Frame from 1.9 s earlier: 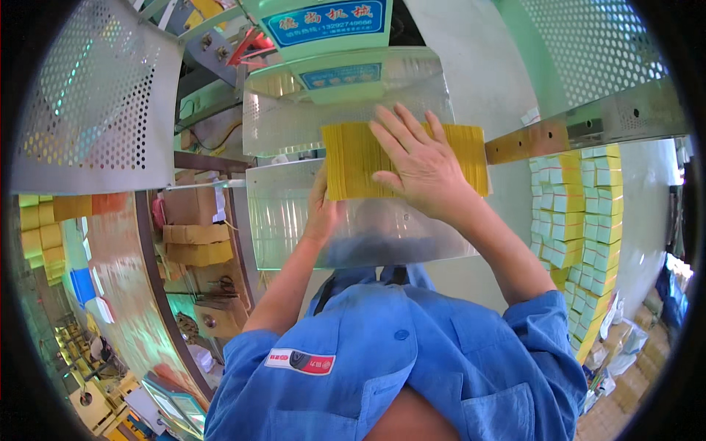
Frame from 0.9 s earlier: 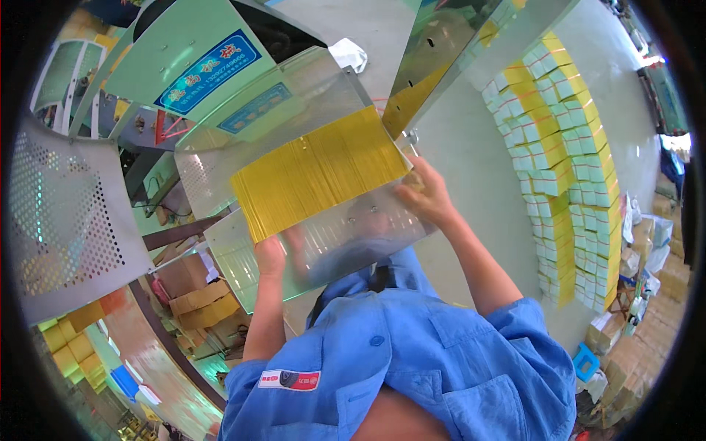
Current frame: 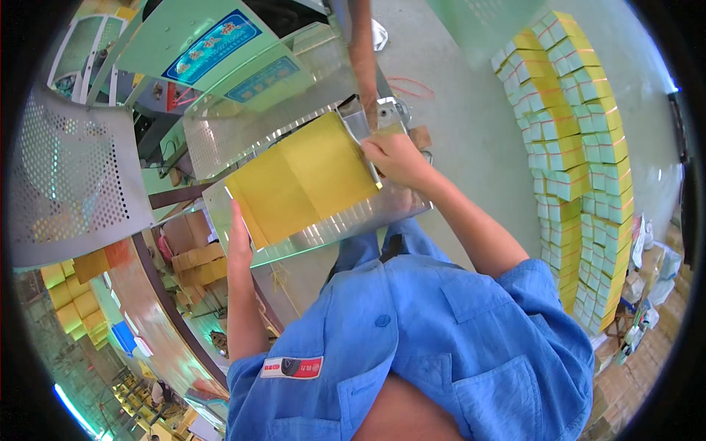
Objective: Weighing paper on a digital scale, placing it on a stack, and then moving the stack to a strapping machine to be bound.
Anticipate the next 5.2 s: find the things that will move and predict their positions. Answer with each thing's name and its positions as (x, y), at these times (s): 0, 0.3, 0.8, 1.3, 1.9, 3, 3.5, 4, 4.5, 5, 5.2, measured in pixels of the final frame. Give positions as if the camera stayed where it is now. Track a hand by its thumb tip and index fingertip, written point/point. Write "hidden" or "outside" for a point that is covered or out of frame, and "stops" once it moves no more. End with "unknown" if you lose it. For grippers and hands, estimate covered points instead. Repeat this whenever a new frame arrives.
stack of yellow paper: (302, 180) (301, 180) (305, 180) (309, 181) (306, 180) (290, 135) (290, 131) (288, 129) (294, 163) (296, 191) (296, 191)
white paper sheet: (362, 152) (355, 137) (360, 137) hidden hidden hidden hidden (335, 94) (341, 133) (350, 172) (350, 172)
left hand: (233, 203)/(252, 199) (231, 203)/(249, 197) (237, 202)/(256, 194) (240, 206)/(259, 194) (240, 203)/(259, 189) (241, 152)/(252, 141) (238, 153)/(253, 141) (238, 147)/(256, 135) (237, 187)/(254, 175) (236, 206)/(239, 206) (229, 197)/(249, 191)
right hand: (365, 147)/(367, 154) (372, 149)/(380, 150) (372, 153)/(376, 157) (377, 143)/(377, 150) (371, 147)/(360, 136) (340, 101)/(329, 91) (341, 99)/(332, 96) (334, 99)/(340, 96) (346, 139)/(333, 135) (364, 182)/(369, 175) (365, 166)/(360, 164)

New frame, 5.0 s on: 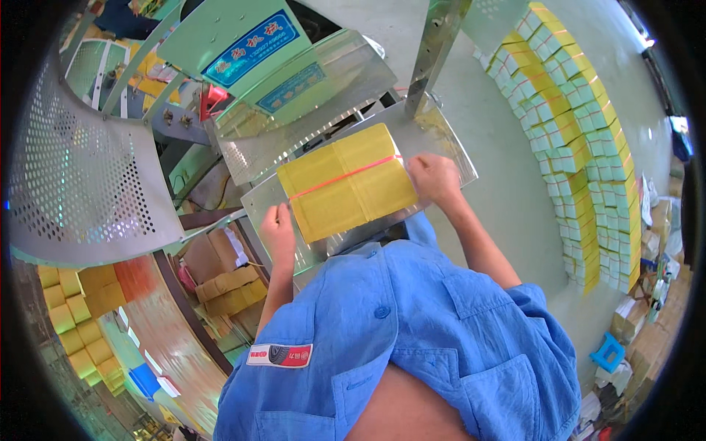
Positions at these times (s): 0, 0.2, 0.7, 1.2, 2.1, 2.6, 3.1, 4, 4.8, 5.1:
stack of yellow paper: (347, 182) (347, 182) (342, 174) (349, 181) (580, 223) (592, 206) (582, 198) (574, 183) (587, 212) hidden
white paper sheet: (397, 155) (397, 155) (397, 158) (396, 161) (570, 206) (604, 220) hidden hidden hidden hidden
left hand: (283, 206)/(282, 210) (273, 197)/(293, 191) (273, 212)/(289, 194) (425, 182)/(428, 166) (565, 203)/(559, 197) (581, 185)/(576, 192) (577, 186)/(575, 194) (573, 185)/(565, 186) (526, 287)/(508, 289) (524, 311)/(512, 308)
right hand: (415, 161)/(416, 157) (414, 147)/(405, 148) (411, 155)/(397, 139) (407, 151)/(398, 139) (597, 242)/(594, 232) (608, 212)/(602, 210) (594, 186)/(589, 191) (585, 186)/(581, 189) (578, 254)/(578, 255) (567, 228)/(564, 225)

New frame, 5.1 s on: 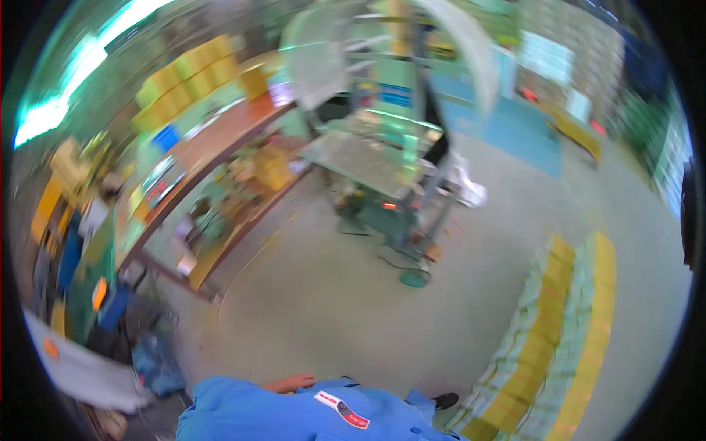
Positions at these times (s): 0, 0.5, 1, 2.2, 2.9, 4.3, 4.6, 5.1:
white paper sheet: hidden hidden hidden (166, 167) (183, 167) (156, 193) (171, 168) (232, 134)
white paper sheet: hidden hidden hidden (167, 161) (167, 161) (171, 153) (183, 144) (227, 121)
left hand: (315, 383)/(316, 376) (221, 348)/(224, 351) (180, 235)/(179, 233) (159, 174)/(158, 174) (172, 164)/(169, 161) (150, 194)/(152, 194) (163, 169)/(158, 165) (230, 132)/(228, 124)
right hand: (431, 405)/(432, 403) (355, 317)/(356, 320) (306, 243)/(306, 246) (174, 155)/(170, 148) (180, 155)/(179, 155) (180, 150)/(181, 152) (185, 144)/(182, 146) (234, 123)/(233, 125)

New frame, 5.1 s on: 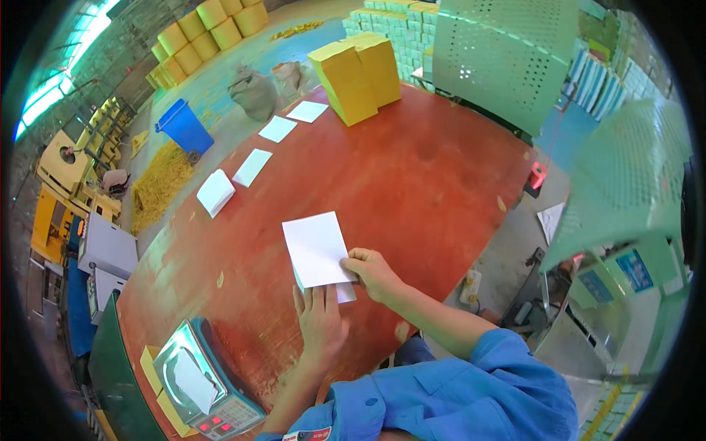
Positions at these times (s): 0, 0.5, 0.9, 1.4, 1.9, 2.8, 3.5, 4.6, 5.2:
stack of yellow paper: (343, 85) (343, 85) (343, 85) (343, 85) (343, 85) (357, 120) (434, 217) (420, 245) (541, 368)
white paper sheet: (340, 291) (280, 62) (327, 50) (330, 46) (312, 56) (340, 84) (425, 180) hidden hidden
white paper sheet: (318, 249) (379, 156) (373, 173) (370, 176) (370, 175) (377, 208) (477, 313) (483, 260) (593, 387)
left hand: (341, 307)/(332, 280) (268, 67)/(264, 59) (325, 54)/(327, 53) (338, 50)/(333, 55) (284, 65)/(288, 77) (341, 99)/(344, 103) (423, 169)/(424, 168) (421, 191)/(417, 191) (536, 350)/(540, 340)
right hand: (341, 260)/(341, 264) (397, 164)/(402, 169) (398, 179)/(401, 181) (397, 179)/(401, 181) (399, 181)/(398, 180) (397, 202)/(399, 196) (499, 321)/(488, 313) (487, 282)/(480, 279) (590, 402)/(590, 392)

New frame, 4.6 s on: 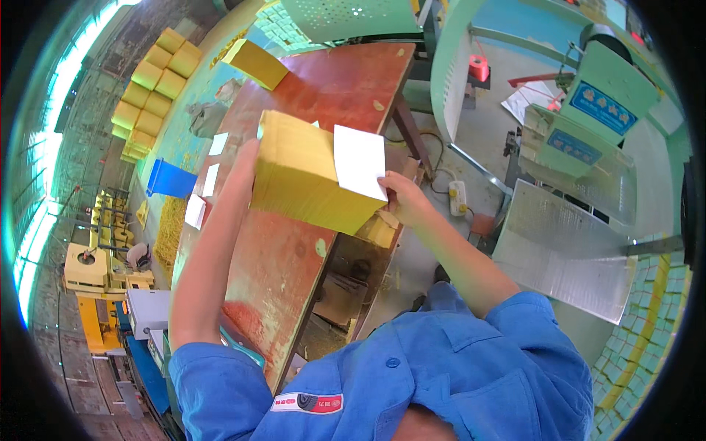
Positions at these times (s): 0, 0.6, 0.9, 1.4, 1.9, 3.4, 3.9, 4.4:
stack of yellow paper: (309, 176) (516, 252) (558, 249) (549, 250) (572, 254) (580, 258) (579, 248) (606, 230)
white paper sheet: (361, 162) (590, 260) (616, 258) (601, 263) (599, 270) hidden (617, 248) hidden
left hand: (265, 140)/(275, 140) (484, 231)/(491, 219) (536, 235)/(534, 222) (522, 231)/(521, 224) (533, 231)/(537, 229) (533, 228)/(538, 228) (537, 223)/(543, 228) (572, 232)/(573, 229)
right hand: (380, 180)/(374, 180) (599, 284)/(593, 269) (619, 280)/(612, 270) (602, 283)/(595, 278) (600, 281)/(601, 264) (617, 270)/(607, 268) (612, 263)/(609, 253) (628, 257)/(629, 248)

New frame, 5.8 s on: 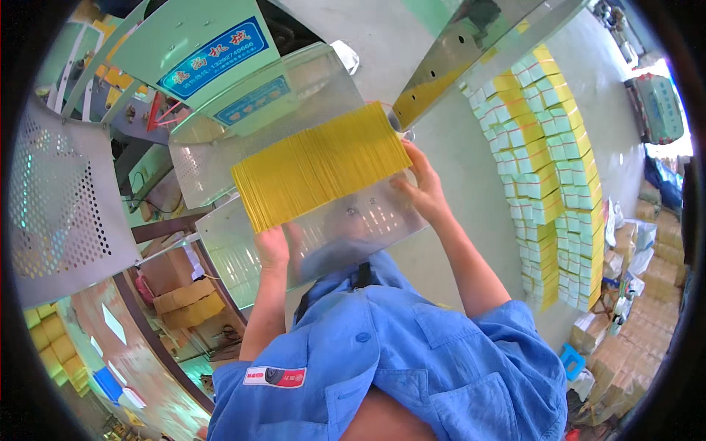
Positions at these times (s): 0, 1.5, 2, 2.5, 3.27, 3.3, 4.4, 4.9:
stack of yellow paper: (321, 166) (306, 206) (304, 208) (308, 206) (312, 199) (312, 195) (301, 150) (302, 150)
left hand: (259, 213)/(265, 197) (237, 228)/(253, 221) (233, 231)/(251, 224) (236, 237)/(252, 222) (247, 221)/(264, 204) (247, 218)/(264, 201) (246, 170)/(257, 162) (253, 165)/(263, 157)
right hand: (402, 178)/(408, 152) (381, 173)/(372, 171) (381, 174)/(374, 171) (366, 166)/(357, 164) (372, 161)/(358, 149) (372, 159)/(359, 147) (354, 116)/(339, 123) (347, 119)/(350, 115)

